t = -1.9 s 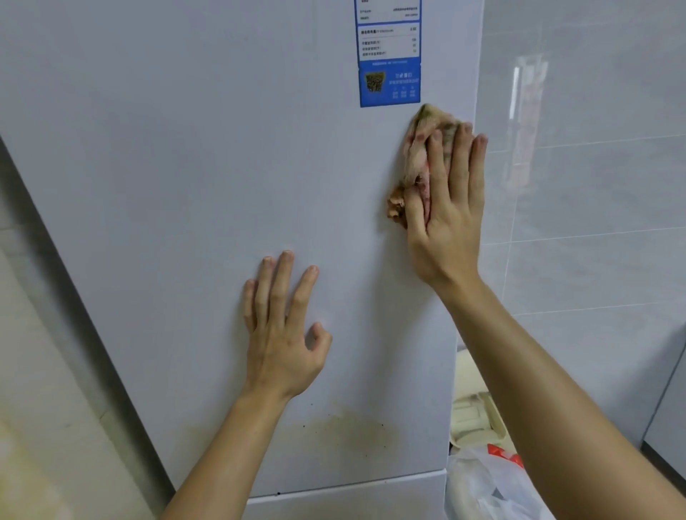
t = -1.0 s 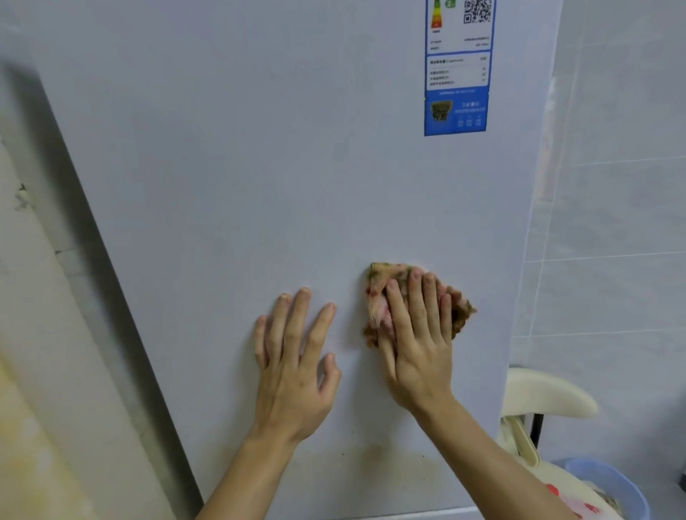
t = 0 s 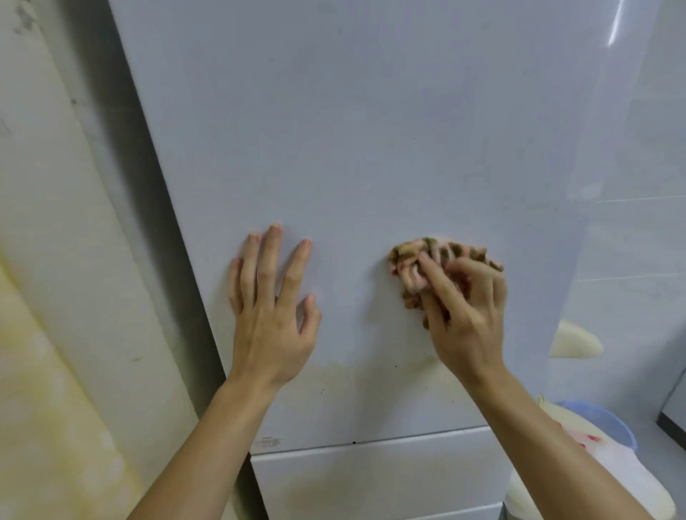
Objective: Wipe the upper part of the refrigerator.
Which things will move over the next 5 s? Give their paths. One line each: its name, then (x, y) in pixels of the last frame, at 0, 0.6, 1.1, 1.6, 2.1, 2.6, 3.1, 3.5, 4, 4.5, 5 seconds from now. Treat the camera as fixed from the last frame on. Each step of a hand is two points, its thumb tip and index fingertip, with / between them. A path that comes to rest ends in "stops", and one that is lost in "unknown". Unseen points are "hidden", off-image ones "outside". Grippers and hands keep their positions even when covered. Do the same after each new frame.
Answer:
pink floral cleaning cloth: (437, 270) (342, 374) (282, 310) (261, 398) (248, 264) (277, 408) (284, 432) (350, 380) (357, 429) (381, 413) (434, 336)
left hand: (303, 291)/(295, 239) (261, 373)/(249, 335) (184, 369)/(159, 335) (180, 369)/(157, 333) (183, 367)/(159, 332) (202, 379)/(172, 348) (237, 393)/(225, 356) (273, 405)/(263, 372) (298, 410)/(294, 379) (329, 402)/(322, 369) (352, 394)/(337, 363)
right hand: (430, 279)/(430, 255) (327, 379)/(325, 354) (251, 310)/(249, 274) (262, 404)/(243, 387) (236, 279)/(235, 254) (275, 412)/(272, 408) (287, 434)/(286, 429) (346, 388)/(345, 374) (355, 431)/(355, 422) (386, 418)/(381, 409) (438, 347)/(428, 323)

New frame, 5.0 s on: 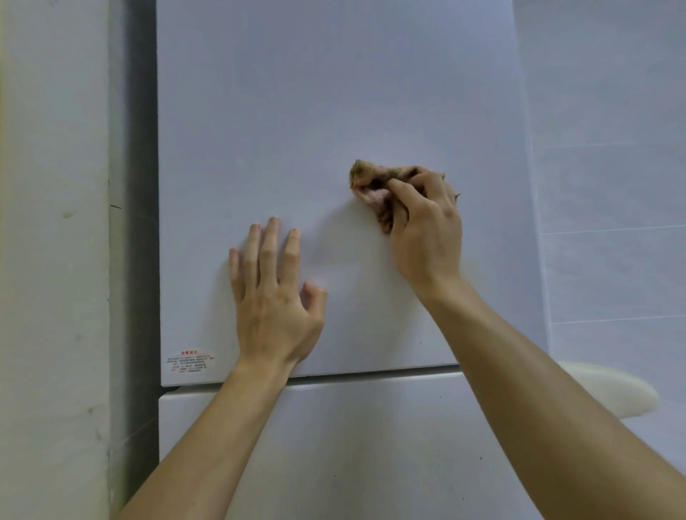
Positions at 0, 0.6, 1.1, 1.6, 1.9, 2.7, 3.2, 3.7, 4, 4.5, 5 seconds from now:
pink floral cleaning cloth: (392, 191) (434, 247) (453, 336) (504, 213) (486, 356) (489, 244) (476, 137) (445, 208) (469, 136) (414, 245) (368, 272)
left hand: (305, 281)/(288, 229) (353, 285)/(353, 235) (376, 286)/(375, 235) (382, 285)/(379, 238) (383, 286)/(380, 238) (379, 278)/(375, 239) (343, 243)/(345, 221) (347, 248)/(347, 218) (341, 208)/(336, 172) (313, 220)/(314, 181) (302, 221)/(307, 178)
right hand: (397, 192)/(386, 184) (443, 248)/(431, 244) (461, 331)/(452, 325) (500, 219)/(494, 211) (487, 359)/(481, 352) (481, 260)/(477, 232) (465, 150)/(483, 116) (442, 219)/(450, 182) (459, 150)/(472, 113) (426, 249)/(418, 220) (366, 286)/(343, 260)

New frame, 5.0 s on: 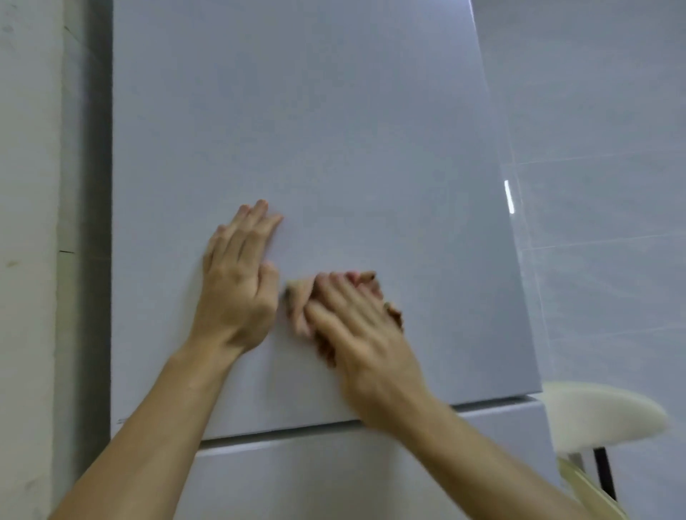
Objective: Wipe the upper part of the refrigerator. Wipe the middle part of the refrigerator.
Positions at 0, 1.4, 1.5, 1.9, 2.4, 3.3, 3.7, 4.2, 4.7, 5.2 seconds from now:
pink floral cleaning cloth: (339, 311) (495, 391) (464, 383) (443, 289) (415, 257) (346, 237) (261, 372) (253, 409) (245, 486) outside
left hand: (265, 259)/(272, 212) (325, 301)/(322, 249) (316, 313)/(318, 261) (278, 319)/(281, 266) (278, 319)/(279, 266) (229, 318)/(230, 260) (212, 347)/(221, 307) (229, 390)/(241, 361) (229, 411)/(241, 390) (245, 427)/(282, 432)
right hand: (336, 327)/(311, 299) (492, 418)/(479, 367) (459, 406)/(443, 361) (434, 311)/(428, 266) (412, 272)/(402, 230) (336, 252)/(332, 214) (260, 387)/(227, 356) (269, 401)/(293, 374) (276, 467)/(280, 478) (280, 400)/(280, 405)

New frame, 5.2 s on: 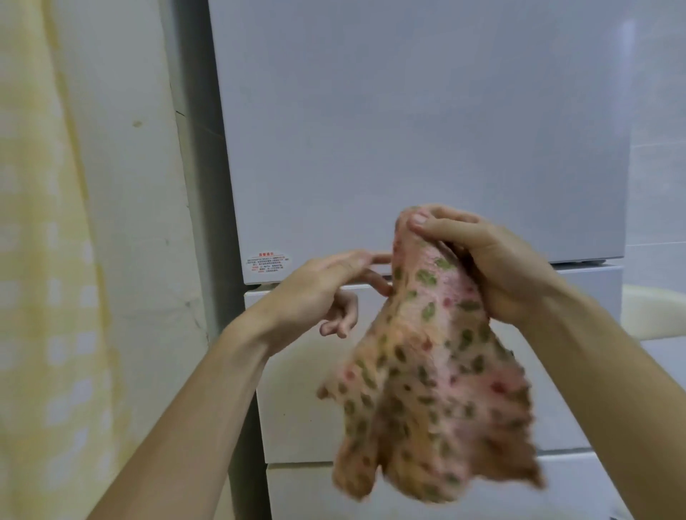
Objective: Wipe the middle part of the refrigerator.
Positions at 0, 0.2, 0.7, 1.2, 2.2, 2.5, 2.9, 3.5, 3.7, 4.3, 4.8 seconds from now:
pink floral cleaning cloth: (431, 370) (478, 370) (429, 354) (394, 344) (420, 295) (419, 318) (404, 321) (421, 318) (410, 314) (433, 360) (419, 344)
left hand: (370, 254)/(395, 264) (395, 301)/(401, 299) (383, 305)/(379, 287) (326, 257)/(336, 264) (314, 269)/(327, 253) (316, 288)/(336, 277) (309, 276)/(318, 260) (293, 280)/(330, 273) (285, 279)/(326, 283) (412, 328)/(407, 338) (400, 319)/(415, 307)
right hand: (411, 225)/(408, 231) (392, 241)/(392, 244) (428, 267)/(424, 260) (450, 208)/(488, 259) (478, 262)/(479, 231) (507, 276)/(485, 249) (491, 275)/(472, 256) (525, 248)/(473, 247) (490, 262)/(477, 232) (414, 242)/(418, 213) (430, 245)/(429, 202)

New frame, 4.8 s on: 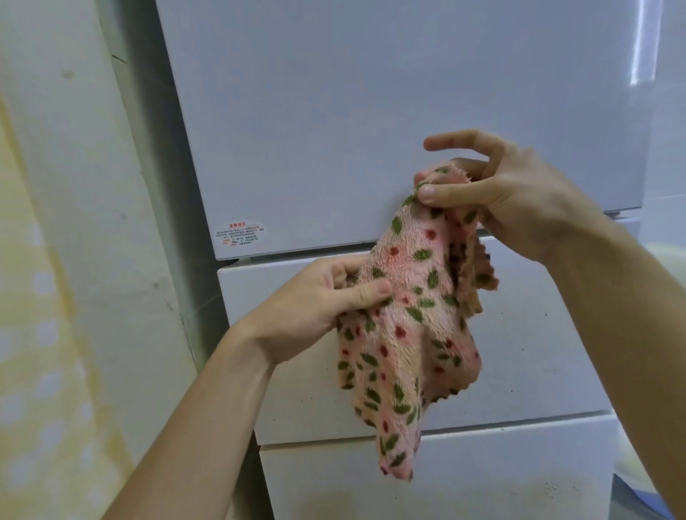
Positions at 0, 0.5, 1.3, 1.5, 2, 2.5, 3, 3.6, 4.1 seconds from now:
pink floral cleaning cloth: (413, 316) (375, 287) (383, 276) (377, 294) (395, 254) (366, 194) (315, 119) (325, 159) (403, 185)
left hand: (390, 289)/(407, 275) (339, 216)/(364, 208) (322, 224)/(308, 216) (314, 214)/(322, 198) (339, 194)/(337, 206) (266, 163)/(272, 166) (189, 168)/(168, 122) (214, 182)/(201, 125) (293, 169)/(274, 112)
right hand: (422, 201)/(420, 151) (455, 196)/(428, 308) (420, 227)/(422, 191) (423, 220)/(423, 206) (445, 164)/(445, 161) (333, 209)/(359, 159) (257, 119)/(283, 52) (286, 159)/(294, 101) (362, 187)/(379, 130)

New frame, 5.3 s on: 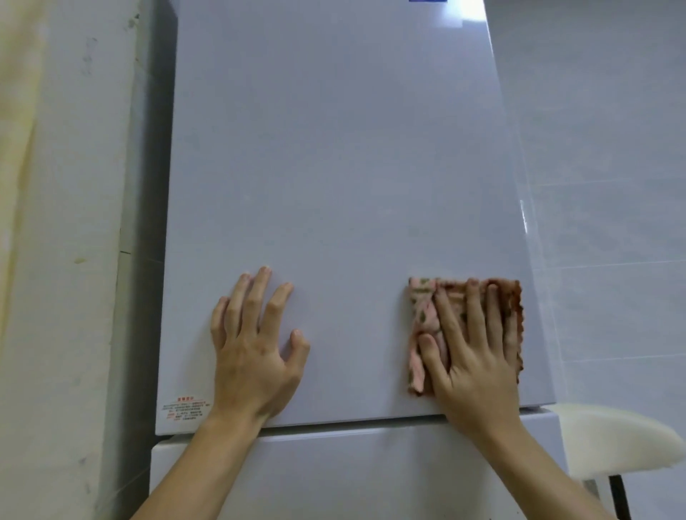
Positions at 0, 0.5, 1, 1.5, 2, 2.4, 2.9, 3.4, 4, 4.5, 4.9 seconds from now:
pink floral cleaning cloth: (465, 335) (440, 259) (236, 263) (297, 302) (497, 328) (474, 362) (298, 419) (251, 478) outside outside outside
left hand: (296, 328)/(285, 284) (251, 313)/(248, 276) (175, 309)/(169, 268) (258, 327)/(263, 283) (324, 336)/(319, 287) (263, 361)/(259, 311) (208, 396)/(206, 346) (141, 441)/(138, 390) (118, 476)/(122, 418) (119, 481)/(109, 430) (111, 487)/(104, 431)
right hand: (431, 334)/(446, 290) (405, 246)/(430, 208) (194, 271)/(202, 224) (273, 302)/(276, 259) (470, 321)/(493, 282) (445, 348)/(481, 315) (270, 418)/(281, 371) (217, 483)/(229, 428) outside/(183, 517) outside/(191, 488) outside/(175, 471)

